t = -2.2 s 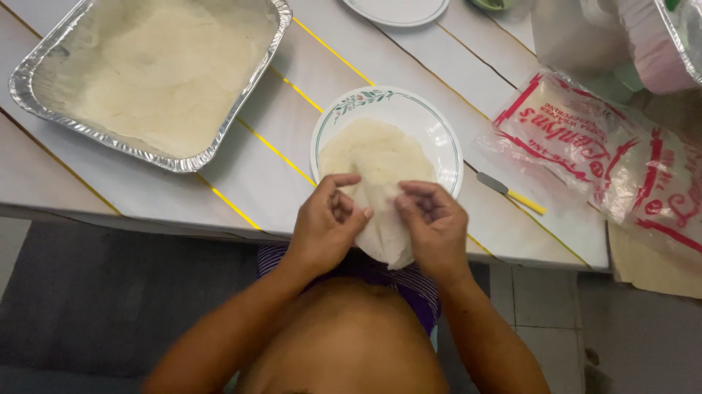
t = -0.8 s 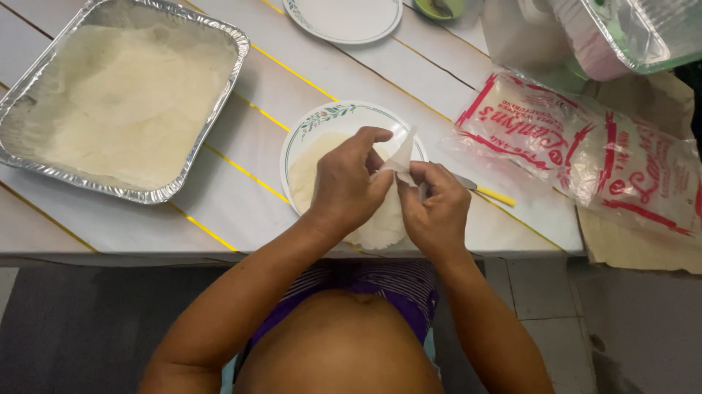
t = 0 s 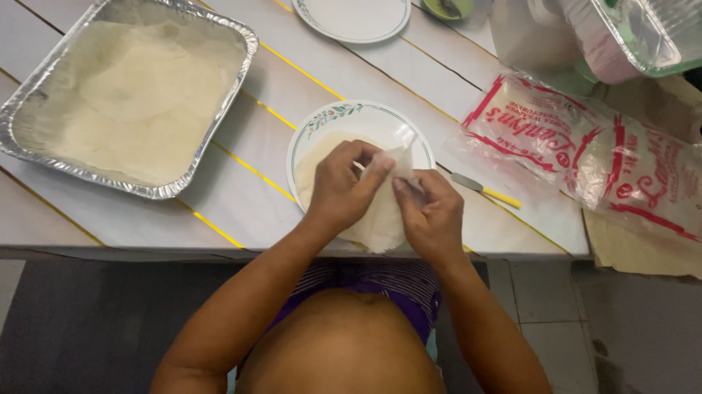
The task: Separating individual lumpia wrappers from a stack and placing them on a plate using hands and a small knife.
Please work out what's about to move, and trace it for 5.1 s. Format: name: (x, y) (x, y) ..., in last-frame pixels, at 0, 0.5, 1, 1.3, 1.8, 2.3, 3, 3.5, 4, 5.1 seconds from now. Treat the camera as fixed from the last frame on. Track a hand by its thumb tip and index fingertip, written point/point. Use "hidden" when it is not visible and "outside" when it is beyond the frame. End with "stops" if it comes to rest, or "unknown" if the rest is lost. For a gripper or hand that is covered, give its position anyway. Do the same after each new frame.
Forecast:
thin round lumpia wrapper: (381, 202) (377, 210) (354, 209) (356, 216) (359, 206) (358, 210) (349, 212) (345, 219) (351, 219) (351, 217)
thin round lumpia wrapper: (394, 199) (389, 208) (367, 205) (370, 215) (372, 205) (370, 207) (363, 210) (357, 218) (364, 217) (363, 218)
left hand: (388, 160)/(382, 157) (388, 161)/(381, 164) (354, 176)/(346, 173) (348, 179)/(345, 177) (355, 167)/(354, 167) (355, 167)/(353, 155) (345, 173)/(343, 161) (345, 175)/(349, 164) (340, 175)/(341, 171) (344, 175)/(346, 171)
right hand: (398, 179)/(398, 180) (393, 171)/(392, 167) (366, 180)/(364, 181) (372, 185)/(371, 184) (372, 169)/(375, 168) (362, 171)/(363, 163) (359, 178)/(360, 180) (352, 190)/(358, 192) (360, 183)/(364, 181) (360, 183)/(347, 163)

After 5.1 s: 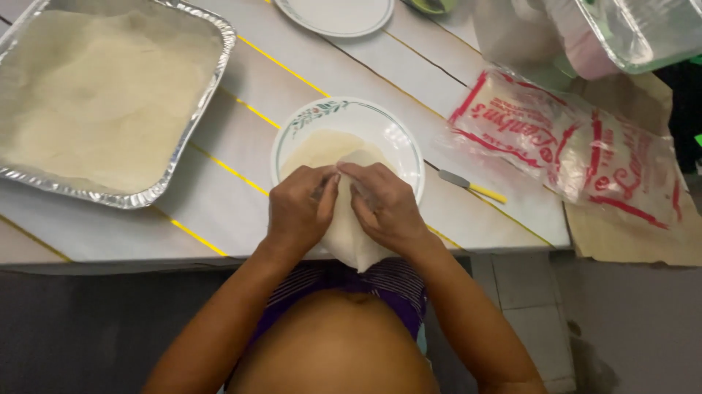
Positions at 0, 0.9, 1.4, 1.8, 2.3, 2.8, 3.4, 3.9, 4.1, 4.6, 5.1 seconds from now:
thin round lumpia wrapper: (344, 221) (342, 222) (341, 216) (343, 218) (344, 210) (335, 207) (340, 204) (337, 206) (330, 213) (326, 219) (328, 222)
thin round lumpia wrapper: (356, 221) (358, 222) (363, 215) (359, 217) (358, 209) (361, 207) (359, 205) (355, 205) (354, 211) (349, 216) (351, 220)
left hand: (335, 177)/(338, 173) (340, 178)/(339, 174) (331, 176)/(330, 179) (334, 173)/(338, 176) (342, 174)/(336, 181) (321, 157)/(319, 169) (335, 159)/(335, 174) (335, 164)/(335, 177) (321, 166)/(325, 180) (331, 173)/(327, 183) (317, 174)/(319, 188)
right hand: (352, 186)/(339, 165) (349, 181)/(344, 173) (363, 180)/(362, 178) (352, 183)/(351, 179) (354, 180)/(360, 174) (367, 185)/(375, 181) (360, 181)/(361, 186) (354, 169)/(356, 179) (360, 170)/(361, 178) (348, 184)/(350, 186) (350, 192)/(354, 196)

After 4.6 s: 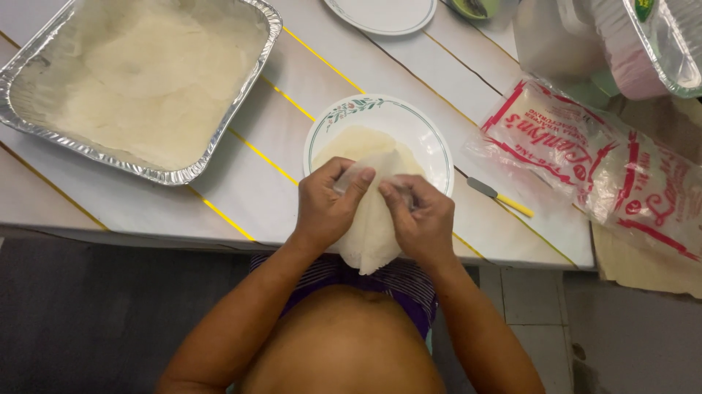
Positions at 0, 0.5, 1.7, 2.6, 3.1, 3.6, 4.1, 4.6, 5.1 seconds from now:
thin round lumpia wrapper: (359, 214) (360, 218) (362, 199) (358, 184) (358, 184) (360, 184) (363, 192) (365, 203) (355, 200)
thin round lumpia wrapper: (382, 214) (383, 218) (391, 202) (389, 195) (392, 195) (394, 195) (401, 203) (399, 215) (395, 208)
left hand: (368, 169)/(362, 180) (354, 170)/(353, 184) (362, 173)/(355, 183) (350, 137)/(347, 151) (345, 139)/(344, 152) (353, 147)/(349, 158) (390, 171)/(381, 162) (386, 164)/(381, 177) (364, 157)/(362, 175)
right hand: (384, 182)/(385, 184) (385, 190)/(388, 195) (400, 175)/(402, 180) (399, 182)/(403, 186) (408, 188)/(412, 190) (402, 189)/(407, 189) (405, 207)/(410, 202) (408, 183)/(411, 190) (407, 186)/(408, 191)

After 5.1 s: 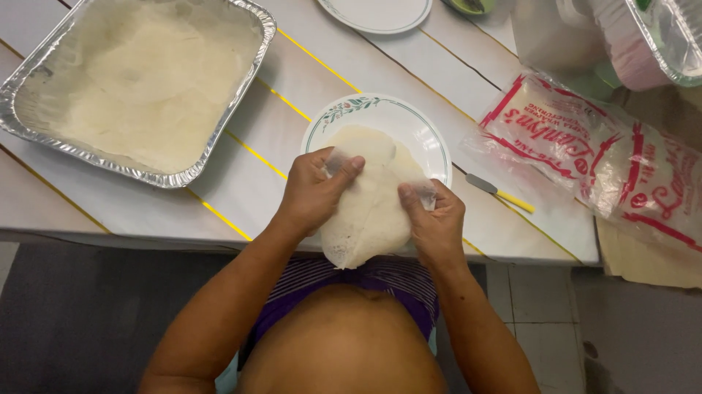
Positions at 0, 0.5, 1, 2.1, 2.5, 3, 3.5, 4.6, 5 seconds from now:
thin round lumpia wrapper: (351, 200) (351, 193) (352, 190) (359, 186) (358, 179) (383, 183) (357, 193) (364, 188) (356, 188)
thin round lumpia wrapper: (391, 208) (392, 202) (393, 200) (399, 197) (399, 196) (399, 199) (392, 210) (406, 204) (404, 203)
left hand: (358, 158)/(357, 176) (346, 153)/(346, 170) (362, 156)/(358, 163) (347, 139)/(345, 160) (339, 135)/(342, 155) (393, 147)/(388, 159) (363, 137)/(363, 156) (373, 147)/(368, 154) (358, 143)/(353, 158)
right hand: (402, 185)/(403, 190) (408, 182)/(409, 186) (397, 191)/(404, 188) (414, 178)/(414, 183) (422, 175)/(421, 184) (405, 197)/(411, 193) (402, 175)/(402, 186) (423, 169)/(424, 181) (433, 166)/(427, 178)

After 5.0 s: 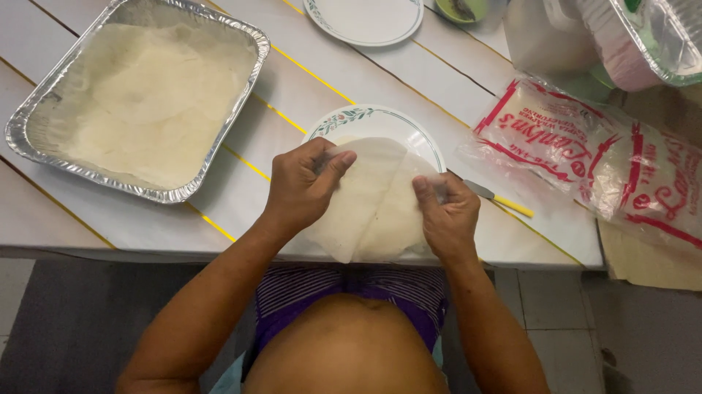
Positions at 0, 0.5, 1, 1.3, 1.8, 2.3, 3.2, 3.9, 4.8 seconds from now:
thin round lumpia wrapper: (347, 197) (338, 195) (334, 195) (330, 195) (321, 201) (315, 195) (265, 188) (265, 291) (126, 119)
thin round lumpia wrapper: (396, 210) (396, 209) (398, 210) (398, 212) (395, 213) (400, 209) (384, 219) (399, 219) (412, 226)
left hand: (347, 153)/(343, 168) (327, 149)/(327, 167) (316, 152)/(316, 168) (307, 152)/(308, 168) (296, 150)/(298, 168) (284, 148)/(289, 167) (227, 149)/(233, 165) (263, 275)/(251, 270) (98, 85)/(94, 103)
right hand: (422, 173)/(418, 185) (432, 180)/(428, 196) (431, 183)/(427, 199) (430, 182)/(426, 198) (428, 180)/(425, 196) (436, 184)/(431, 201) (436, 184)/(433, 200) (421, 188)/(419, 198) (438, 194)/(441, 201)

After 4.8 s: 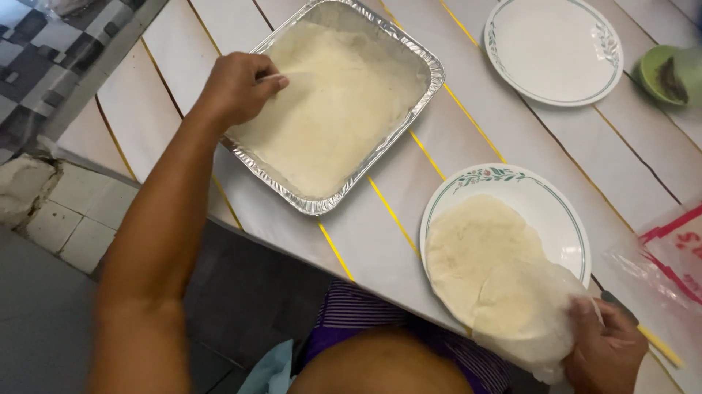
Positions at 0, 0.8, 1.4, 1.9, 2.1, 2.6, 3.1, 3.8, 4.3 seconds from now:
thin round lumpia wrapper: (294, 115) (291, 116) (268, 127) (268, 127) (268, 127) hidden hidden hidden hidden
thin round lumpia wrapper: (529, 315) (529, 315) (524, 305) (431, 252) (385, 231) (313, 153) (314, 134) stops
left hand: (284, 79)/(275, 94) (254, 76)/(242, 63) (410, 266)/(431, 165) (405, 226)/(404, 225) (371, 197)/(369, 194) (306, 101)/(296, 109) (313, 94)/(302, 97) (298, 112)/(295, 99) (295, 112)/(290, 95)
right hand: (579, 297)/(577, 304) (577, 296)/(573, 302) (545, 296)/(535, 297) (452, 231)/(449, 235) (423, 218)/(422, 212) (342, 130)/(344, 114) (345, 113)/(352, 99) (353, 137)/(364, 105) (365, 125)/(371, 110)

